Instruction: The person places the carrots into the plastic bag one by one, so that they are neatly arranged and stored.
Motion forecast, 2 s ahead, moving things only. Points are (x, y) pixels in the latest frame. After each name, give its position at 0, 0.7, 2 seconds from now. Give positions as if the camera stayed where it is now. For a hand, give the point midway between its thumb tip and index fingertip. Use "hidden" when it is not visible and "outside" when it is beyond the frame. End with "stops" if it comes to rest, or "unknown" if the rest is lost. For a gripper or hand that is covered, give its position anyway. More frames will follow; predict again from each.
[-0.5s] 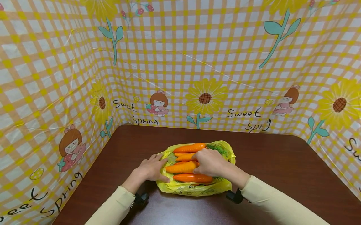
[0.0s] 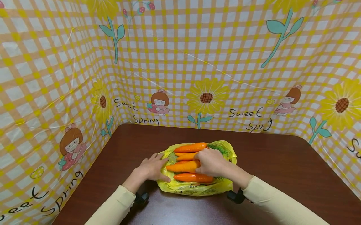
light orange carrot with green leaves: (185, 166) (194, 165) (199, 166)
right hand: (205, 168) (217, 166) (219, 163)

